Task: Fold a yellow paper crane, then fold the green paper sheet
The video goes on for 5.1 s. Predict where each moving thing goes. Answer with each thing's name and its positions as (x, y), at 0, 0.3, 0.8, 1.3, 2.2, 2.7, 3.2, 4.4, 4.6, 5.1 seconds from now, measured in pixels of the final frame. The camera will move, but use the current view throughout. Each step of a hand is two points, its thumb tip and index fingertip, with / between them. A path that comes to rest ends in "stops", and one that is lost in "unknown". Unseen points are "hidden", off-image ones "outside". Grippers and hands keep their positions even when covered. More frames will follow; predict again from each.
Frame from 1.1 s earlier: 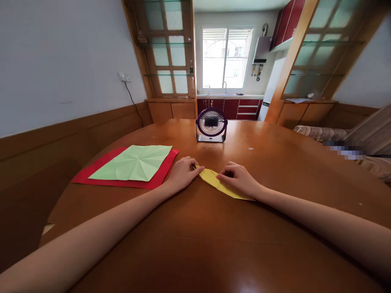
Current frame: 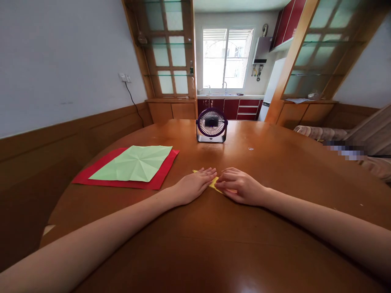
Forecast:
yellow origami paper: (214, 184) (214, 183) (214, 183) (216, 183) (214, 168) (218, 181) (220, 186) (216, 181) (215, 176) (216, 171)
left hand: (213, 182)/(219, 174) (212, 182)/(218, 174) (213, 184)/(219, 174) (207, 183)/(214, 181) (206, 170)/(206, 169) (204, 169)/(201, 161) (213, 181)/(210, 180) (212, 187)/(213, 187) (211, 184)/(213, 186) (214, 180)/(209, 186)
right hand: (223, 189)/(215, 191) (228, 195)/(215, 193) (227, 199)/(219, 196) (222, 195)/(220, 188) (228, 168)/(227, 170) (224, 179)/(224, 180) (223, 181)/(214, 182) (228, 186)/(220, 187) (224, 189)/(220, 187) (220, 181)/(222, 184)

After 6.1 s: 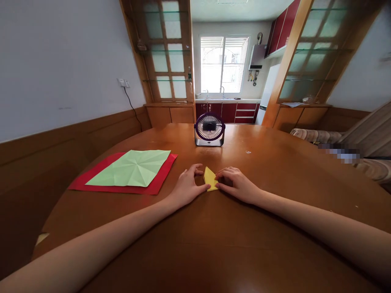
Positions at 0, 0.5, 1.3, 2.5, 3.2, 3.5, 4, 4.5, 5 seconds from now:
left hand: (209, 185)/(204, 166) (206, 179)/(202, 165) (210, 177)/(201, 160) (216, 177)/(214, 173) (216, 177)/(210, 176) (219, 186)/(214, 172) (219, 187)/(214, 177) (208, 172)/(207, 168) (207, 171)/(206, 169)
right hand: (217, 185)/(216, 182) (217, 185)/(214, 181) (218, 177)/(217, 174) (220, 178)/(217, 178) (219, 178)/(215, 178) (220, 175)/(216, 175) (222, 172)/(222, 173) (221, 174)/(224, 178) (220, 174)/(228, 182)

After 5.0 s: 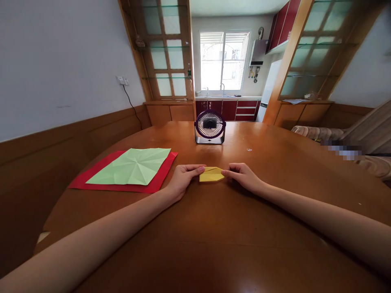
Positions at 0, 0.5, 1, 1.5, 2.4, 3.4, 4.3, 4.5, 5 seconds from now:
left hand: (208, 168)/(207, 167) (206, 170)/(205, 162) (206, 177)/(208, 178) (206, 181)/(207, 178) (206, 184)/(201, 181) (204, 186)/(201, 180) (207, 185)/(203, 181) (207, 185)/(204, 181) (207, 185)/(209, 181)
right hand: (221, 172)/(229, 180) (221, 173)/(229, 181) (221, 178)/(219, 178) (223, 181)/(215, 182) (221, 202)/(206, 181) (227, 187)/(215, 181) (224, 189)/(215, 182) (225, 186)/(218, 183) (224, 188)/(213, 183)

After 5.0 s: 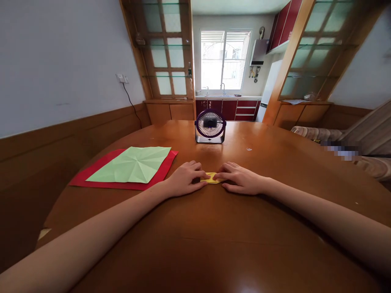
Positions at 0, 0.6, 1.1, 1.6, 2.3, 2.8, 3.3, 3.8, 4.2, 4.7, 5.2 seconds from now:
left hand: (208, 183)/(210, 179) (206, 183)/(210, 179) (207, 184)/(211, 179) (207, 183)/(212, 178) (207, 175)/(210, 174) (207, 178)/(207, 173) (209, 177)/(212, 173) (209, 175)/(207, 176) (212, 177)/(208, 180) stops
right hand: (224, 186)/(214, 181) (225, 185)/(218, 182) (226, 181)/(222, 182) (233, 178)/(233, 185) (220, 178)/(219, 179) (222, 179)/(217, 170) (222, 178)/(219, 177) (224, 174)/(223, 175) (224, 176)/(224, 177) (223, 178)/(220, 176) (224, 178)/(220, 179)

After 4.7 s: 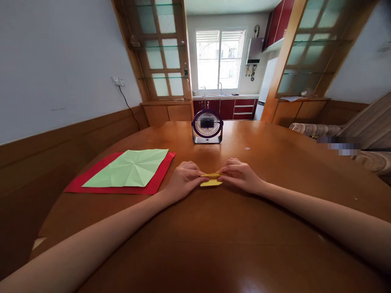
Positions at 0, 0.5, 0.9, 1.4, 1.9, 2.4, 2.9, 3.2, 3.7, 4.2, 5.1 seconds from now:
yellow origami paper: (211, 179) (213, 180) (213, 177) (213, 178) (213, 179) (213, 177) (214, 168) (214, 172) (215, 169) (214, 178) (217, 182)
left hand: (210, 179)/(209, 179) (209, 179)/(212, 177) (208, 177)/(209, 176) (210, 181)/(208, 184) (207, 182)/(208, 184) (210, 183)/(207, 185) (212, 176)/(212, 177) (214, 181)/(214, 182) (217, 180)/(213, 182) (217, 179)/(213, 181) (207, 174)/(211, 168)
right hand: (220, 179)/(217, 177) (221, 179)/(217, 180) (222, 175)/(221, 176) (219, 178)/(222, 176) (221, 175)/(224, 179) (224, 165)/(224, 173) (219, 175)/(218, 175) (219, 175)/(221, 178) (221, 173)/(219, 178) (216, 176)/(222, 185) (220, 186)/(222, 187)

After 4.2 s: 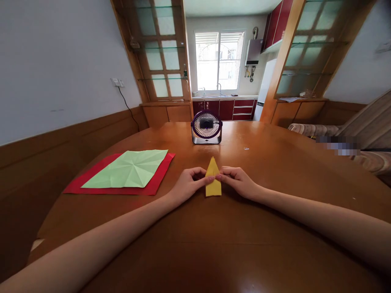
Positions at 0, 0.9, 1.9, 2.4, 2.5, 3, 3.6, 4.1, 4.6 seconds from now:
left hand: (216, 179)/(212, 181) (206, 175)/(211, 168) (209, 182)/(210, 177) (207, 180)/(209, 175) (208, 182)/(209, 172) (209, 182)/(211, 172) (211, 178)/(211, 183) (209, 176)/(207, 187) (204, 168)/(202, 178)
right hand: (215, 176)/(221, 185) (219, 186)/(221, 187) (220, 183)/(222, 184) (220, 183)/(222, 182) (220, 183)/(222, 182) (219, 181)/(221, 182) (219, 181)/(222, 184) (217, 184)/(216, 185) (218, 174)/(221, 180)

